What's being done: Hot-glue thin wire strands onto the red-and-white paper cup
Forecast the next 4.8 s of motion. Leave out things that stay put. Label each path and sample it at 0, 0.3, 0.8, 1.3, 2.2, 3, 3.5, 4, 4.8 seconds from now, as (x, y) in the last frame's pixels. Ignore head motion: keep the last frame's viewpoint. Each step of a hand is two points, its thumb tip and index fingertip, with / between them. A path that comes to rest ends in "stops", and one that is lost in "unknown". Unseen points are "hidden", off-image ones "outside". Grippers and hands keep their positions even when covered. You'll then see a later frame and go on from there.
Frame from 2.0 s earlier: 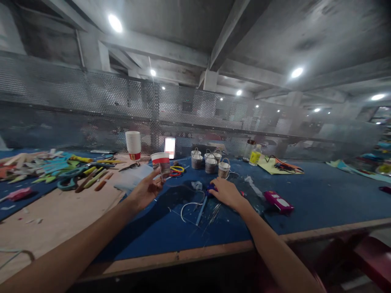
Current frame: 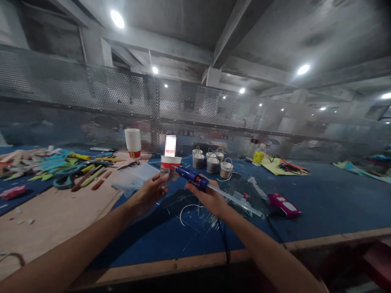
right hand: (187, 187)/(189, 187) (188, 190)/(195, 192) (188, 190)/(195, 193) (187, 190)/(195, 193) (189, 189)/(196, 192) (189, 189)/(198, 193) (190, 188)/(199, 192) (191, 186)/(201, 191) (191, 185)/(201, 189)

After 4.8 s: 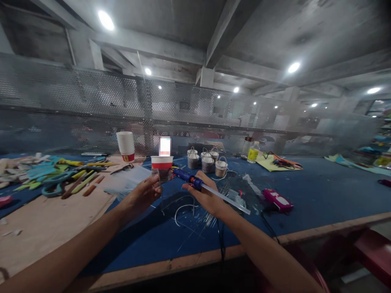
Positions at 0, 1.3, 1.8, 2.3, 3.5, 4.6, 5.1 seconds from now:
red-and-white paper cup: (162, 167) (161, 166) (161, 168) (162, 170) (163, 169) (166, 172) (168, 172)
blue hot glue gun: (189, 179) (190, 178) (204, 172) (214, 187) (219, 191) stops
thin wire strand: (159, 179) (155, 178) (161, 185) (165, 188) (170, 178) (176, 177) (178, 177)
left hand: (160, 176)/(165, 175) (158, 176)/(164, 172) (161, 177)/(161, 176) (165, 181)/(165, 176) stops
right hand: (184, 185)/(194, 189) (185, 185)/(193, 188) (205, 182)/(207, 172) (220, 193)/(219, 185) (174, 180)/(175, 184) (181, 176)/(180, 183) (182, 175)/(182, 183)

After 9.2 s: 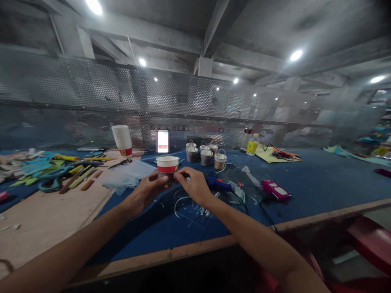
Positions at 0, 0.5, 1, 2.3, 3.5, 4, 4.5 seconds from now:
red-and-white paper cup: (167, 168) (169, 169) (169, 170) (168, 169) (164, 168) (163, 167) (159, 166)
thin wire strand: (173, 175) (176, 175) (176, 175) (175, 176) (172, 174) (169, 177) (161, 178)
right hand: (176, 173)/(176, 178) (177, 173)/(177, 180) (178, 173)/(178, 179) (176, 173)/(177, 179) (174, 173)/(175, 179) (170, 182)/(170, 183) (161, 203)/(164, 198)

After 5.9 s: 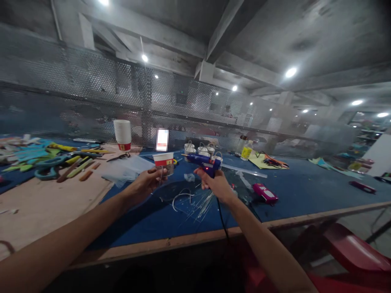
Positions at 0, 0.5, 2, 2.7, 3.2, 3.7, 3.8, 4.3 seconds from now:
blue hot glue gun: (205, 164) (188, 174) (183, 178) (185, 177) (186, 176) stops
right hand: (198, 170)/(196, 174) (183, 181)/(192, 183) (182, 184)/(189, 185) (183, 184)/(189, 184) (185, 183)/(192, 185) stops

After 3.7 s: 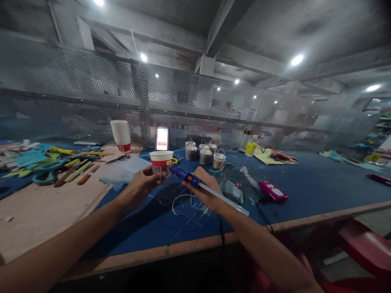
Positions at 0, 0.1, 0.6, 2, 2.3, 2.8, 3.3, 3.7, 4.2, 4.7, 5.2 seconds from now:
blue hot glue gun: (186, 177) (186, 177) (187, 176) (191, 174) (193, 174) (194, 172) (198, 170) (208, 180) (204, 186) stops
thin wire strand: (161, 175) (161, 175) (160, 174) (158, 174) (157, 174) (156, 173) (155, 174) (160, 176) (164, 175) (167, 168) (173, 167)
right hand: (185, 183)/(192, 185) (185, 183)/(192, 185) (185, 182)/(193, 184) (186, 179)/(197, 183) (187, 179)/(197, 183) (188, 178)/(197, 181) (196, 174)/(200, 172) (214, 183)/(214, 175) (195, 180)/(196, 173) (167, 170)/(170, 174) (177, 163)/(178, 168)

